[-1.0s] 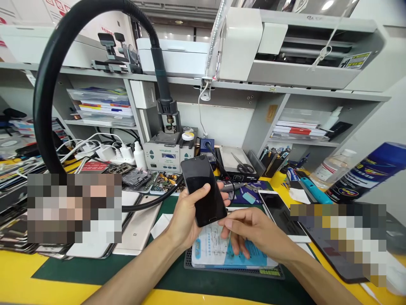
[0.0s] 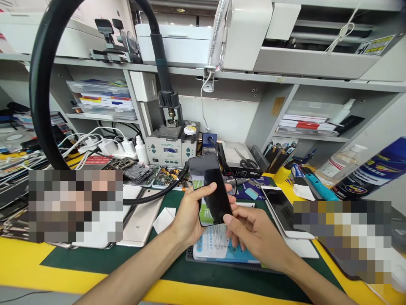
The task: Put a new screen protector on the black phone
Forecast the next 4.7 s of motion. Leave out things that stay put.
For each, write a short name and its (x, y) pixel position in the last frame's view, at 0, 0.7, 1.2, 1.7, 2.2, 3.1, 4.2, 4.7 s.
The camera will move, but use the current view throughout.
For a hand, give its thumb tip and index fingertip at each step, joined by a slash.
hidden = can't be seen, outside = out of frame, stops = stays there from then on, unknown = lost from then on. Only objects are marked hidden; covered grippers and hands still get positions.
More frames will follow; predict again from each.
black smartphone: (210, 189) (211, 190) (213, 191) (217, 194) (220, 200) (220, 202) (223, 205) (229, 228)
left hand: (217, 184)/(228, 184) (207, 177)/(230, 188) (199, 174)/(227, 181) (202, 177)/(227, 182) (209, 184)/(232, 189) (209, 186)/(225, 193) (214, 186)/(233, 192) (216, 251)/(229, 245)
right hand: (223, 216)/(229, 233) (213, 220)/(220, 227) (222, 213)/(229, 236) (230, 213)/(241, 228) (231, 217)/(228, 219) (231, 219)/(228, 224) (235, 216)/(230, 212) (245, 245)/(235, 239)

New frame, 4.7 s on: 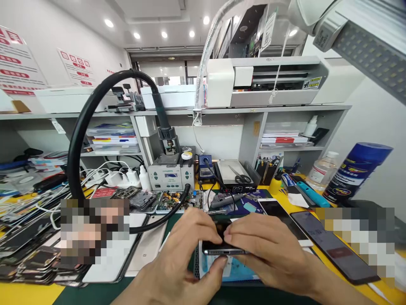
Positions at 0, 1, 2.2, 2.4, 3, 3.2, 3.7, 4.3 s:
black smartphone: (222, 236) (220, 252) stops
left hand: (214, 257)/(221, 247) (221, 290)/(222, 278) (222, 290)/(223, 278) (224, 295)/(221, 277) (222, 289)/(222, 275) (223, 289)/(222, 276) (225, 293)/(224, 281) (225, 293)/(226, 283)
right hand: (235, 249)/(227, 245) (237, 273)/(234, 278) (238, 274)/(235, 280) (236, 274)/(234, 276) (238, 278)/(235, 278) (236, 276)/(235, 277) (235, 277)/(234, 278) (235, 280)/(233, 283)

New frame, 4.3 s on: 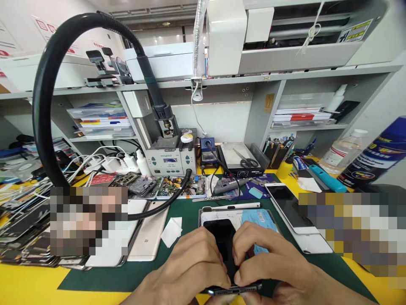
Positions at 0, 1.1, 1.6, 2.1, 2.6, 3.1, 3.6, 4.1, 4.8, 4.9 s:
black smartphone: (226, 250) (227, 250) (227, 251) (227, 250) (227, 251) (227, 247) (238, 250) (242, 251) (243, 251) (244, 246)
left hand: (231, 295)/(233, 287) (230, 292)/(230, 286) (231, 295)/(234, 290) (232, 294)/(236, 288) (233, 295)/(234, 287) (232, 286)/(237, 271) (243, 274)/(245, 267) (247, 287)/(250, 272) (247, 290)/(253, 275) (245, 282)/(252, 271)
right hand: (243, 278)/(241, 288) (245, 276)/(244, 286) (246, 279)/(247, 293) (246, 279)/(246, 293) (248, 278)/(247, 284) (248, 268)/(240, 269) (257, 262)/(256, 266) (262, 266)/(263, 280) (261, 267)/(259, 282) (262, 262)/(259, 275)

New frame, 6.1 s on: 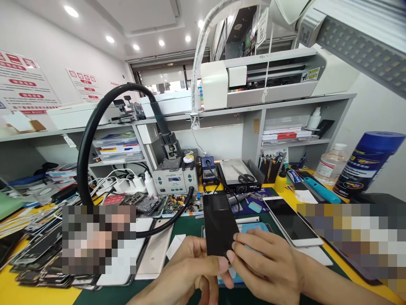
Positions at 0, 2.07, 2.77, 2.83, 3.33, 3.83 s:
black smartphone: (221, 227) (228, 222) (225, 218) stops
left hand: (230, 263)/(231, 282) (224, 261)/(212, 258) (221, 257)/(217, 259) (221, 257)/(218, 259) (216, 258)/(219, 265) (224, 252)/(218, 259)
right hand: (242, 266)/(231, 261) (225, 263)/(228, 257) (229, 258)/(228, 251) (229, 258)/(228, 251) (231, 255)/(231, 252) (230, 249)/(229, 249)

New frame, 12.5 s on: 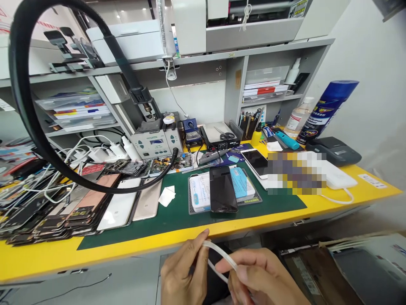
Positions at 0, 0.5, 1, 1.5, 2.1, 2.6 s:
white charging cable: (222, 253) (222, 261) (225, 267) (228, 271) (232, 281) (236, 265)
left hand: (204, 250)/(208, 231) (204, 253)/(212, 236) (202, 257)/(214, 241) (205, 260)/(215, 246) (220, 287)/(232, 286) (215, 285)/(226, 280)

